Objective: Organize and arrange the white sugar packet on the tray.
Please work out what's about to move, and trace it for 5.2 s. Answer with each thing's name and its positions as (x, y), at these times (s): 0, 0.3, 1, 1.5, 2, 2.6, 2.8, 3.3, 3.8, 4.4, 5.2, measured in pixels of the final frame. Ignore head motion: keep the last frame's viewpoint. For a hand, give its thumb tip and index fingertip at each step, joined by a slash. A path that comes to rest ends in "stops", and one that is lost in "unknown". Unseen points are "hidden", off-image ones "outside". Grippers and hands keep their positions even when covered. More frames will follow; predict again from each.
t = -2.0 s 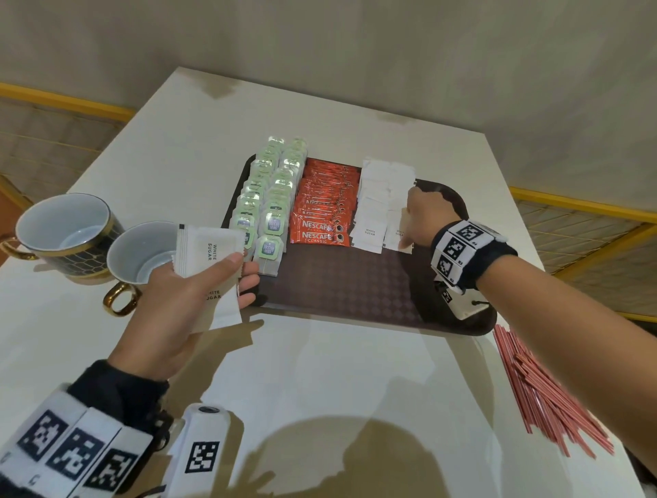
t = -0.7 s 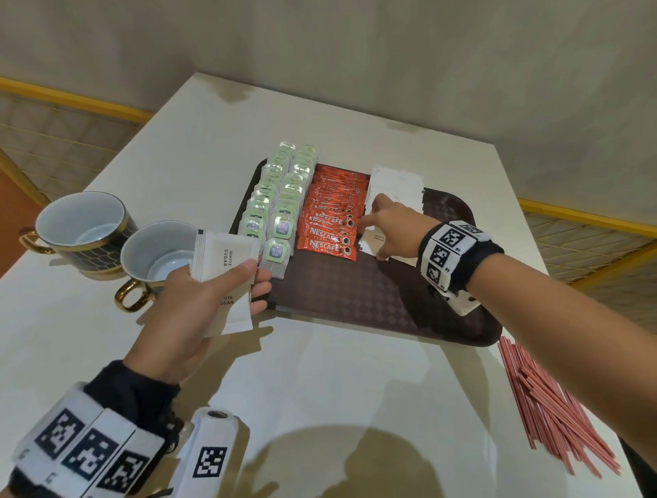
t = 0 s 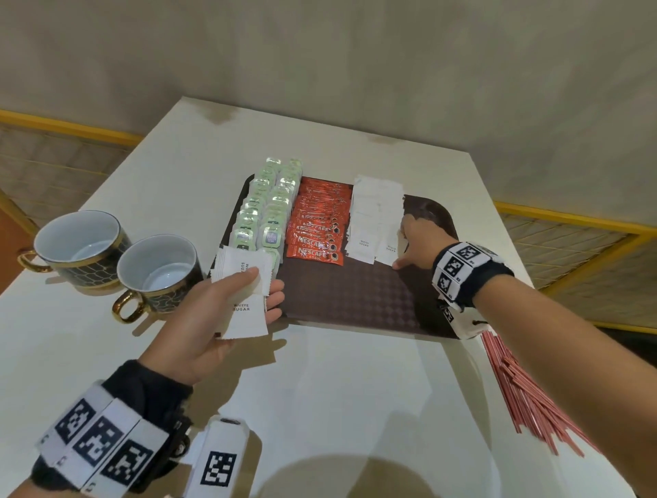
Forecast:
white sugar packet: (244, 293) (273, 291) (300, 311) (300, 306) (349, 331) (304, 277) (298, 277) (273, 266) (284, 276) (356, 264) (370, 270)
white sugar packet: hidden hidden (373, 263) (335, 333) (338, 298) (399, 250) (397, 251) (365, 254) hidden hidden hidden
white sugar packet: hidden hidden hidden hidden hidden hidden hidden (299, 277) (318, 274) (400, 264) (396, 262)
left hand: (260, 268)/(270, 262) (283, 272)/(297, 263) (311, 293)/(331, 288) (330, 286)/(337, 302) (355, 311)/(358, 295) (317, 277)/(321, 267) (313, 276)/(317, 268) (298, 268)/(311, 263) (311, 262)/(320, 257) (368, 249)/(360, 247) (365, 280)/(366, 237)
right hand: (392, 268)/(405, 231) (386, 255)/(403, 221) (380, 269)/(379, 264) (343, 312)/(333, 306) (355, 313)/(366, 306) (406, 248)/(407, 242) (406, 250)/(411, 241) (375, 249)/(377, 242) (320, 268)/(321, 259) (399, 260)/(403, 255) (400, 255)/(412, 239)

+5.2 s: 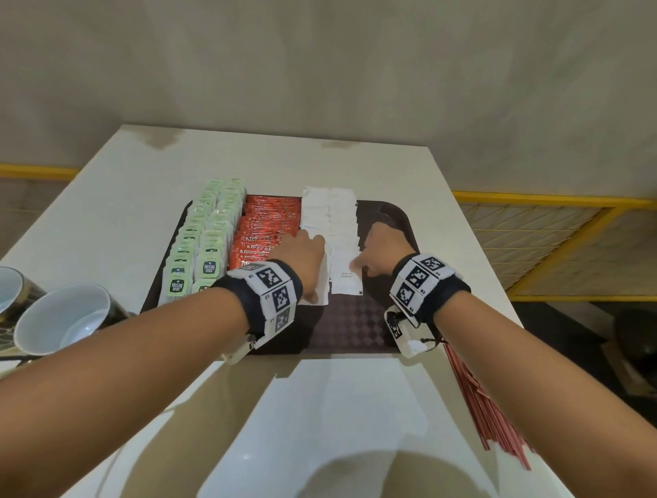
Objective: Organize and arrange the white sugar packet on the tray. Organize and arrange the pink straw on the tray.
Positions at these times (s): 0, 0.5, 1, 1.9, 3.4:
bunch of pink straws: (488, 409) (488, 409) (499, 404) (474, 401) outside
left hand: (315, 299)/(314, 253) (325, 297)/(318, 257) (288, 353)/(286, 339) (267, 382)/(269, 391) outside
right hand: (353, 267)/(365, 248) (382, 246)/(373, 235) (457, 398)/(514, 371) (475, 364)/(495, 332) (271, 488)/outside

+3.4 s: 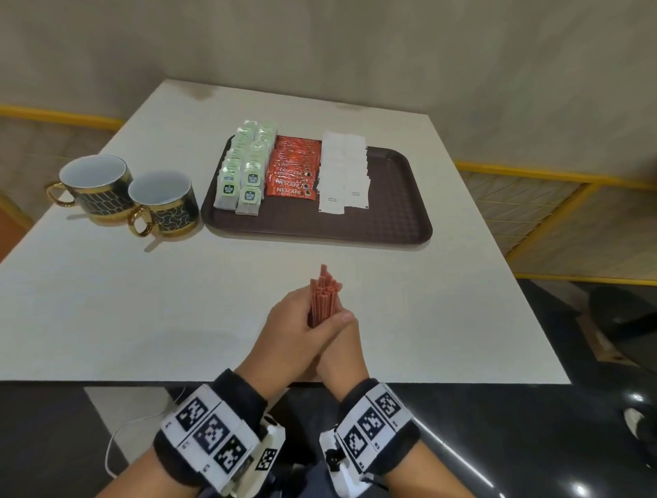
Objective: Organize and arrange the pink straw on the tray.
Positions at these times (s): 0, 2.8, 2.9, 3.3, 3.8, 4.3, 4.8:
bunch of pink straws: (324, 298) (279, 162) (295, 165) (402, 170) (390, 178) (389, 183) (388, 172)
right hand: (308, 305)/(301, 316) (270, 184)/(258, 160) (289, 183)/(277, 164) (395, 172)/(395, 177) (391, 180)/(397, 178) (406, 173)/(412, 174) (400, 161)/(390, 162)

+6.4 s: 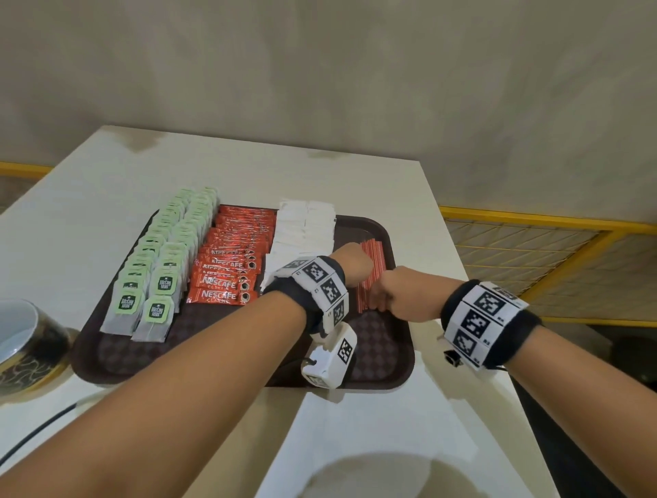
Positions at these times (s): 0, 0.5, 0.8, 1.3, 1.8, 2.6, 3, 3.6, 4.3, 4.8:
bunch of pink straws: (372, 273) (353, 267) stops
left hand: (362, 270)/(359, 279) (251, 250)/(256, 246) (271, 322)/(283, 271) (276, 318)/(279, 264) (252, 258)/(266, 259) (254, 251)/(263, 257) (252, 256)/(267, 257) (259, 265)/(257, 267) (293, 198)/(284, 187) (291, 202)/(286, 200)
right hand: (392, 297)/(368, 308) (334, 282)/(332, 279) (306, 310)/(309, 270) (307, 295)/(319, 267) (333, 273)/(328, 269) (282, 318)/(289, 287) (324, 255)/(333, 255) (327, 260)/(331, 262) (340, 203)/(342, 200) (324, 206)/(323, 207)

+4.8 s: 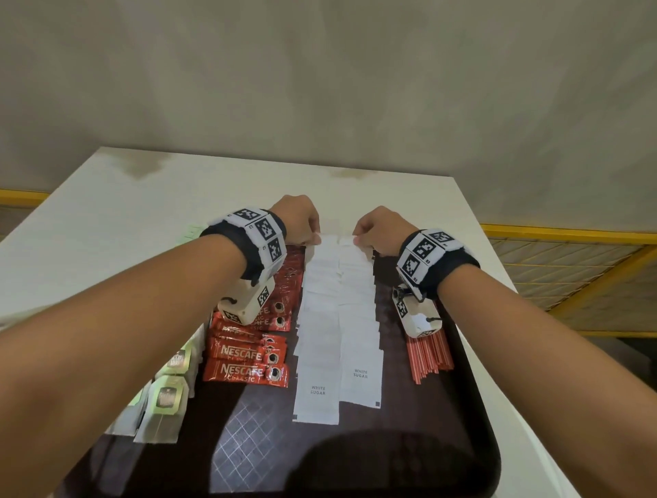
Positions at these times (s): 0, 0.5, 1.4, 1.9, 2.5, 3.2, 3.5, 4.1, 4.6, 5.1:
left hand: (320, 237)/(313, 234) (319, 240)/(312, 232) (320, 234)/(318, 227) (315, 227)/(318, 227) (315, 246)/(320, 244) (311, 248)/(319, 250) (309, 239)/(313, 239) (305, 260)/(311, 259) (296, 263)/(302, 268) (294, 265)/(301, 275)
right hand: (359, 241)/(359, 244) (371, 233)/(375, 234) (359, 248)/(363, 248) (370, 252)/(364, 255) (351, 251)/(357, 255) (365, 247)/(366, 243) (378, 248)/(372, 255) (332, 271)/(326, 273) (331, 276)/(324, 281) (330, 272)/(323, 280)

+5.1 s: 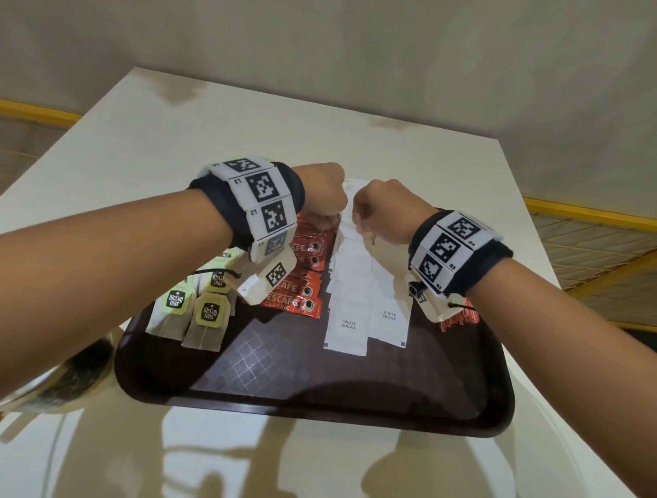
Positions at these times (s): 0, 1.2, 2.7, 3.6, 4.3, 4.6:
left hand: (334, 205)/(338, 217) (337, 191)/(338, 193) (362, 176)/(357, 163) (349, 290)/(353, 237) (365, 246)/(376, 242) (364, 247)/(386, 244)
right hand: (368, 218)/(360, 225) (433, 200)/(426, 203) (415, 203)/(424, 208) (345, 330)/(342, 294) (423, 277)/(412, 279) (420, 274)/(415, 274)

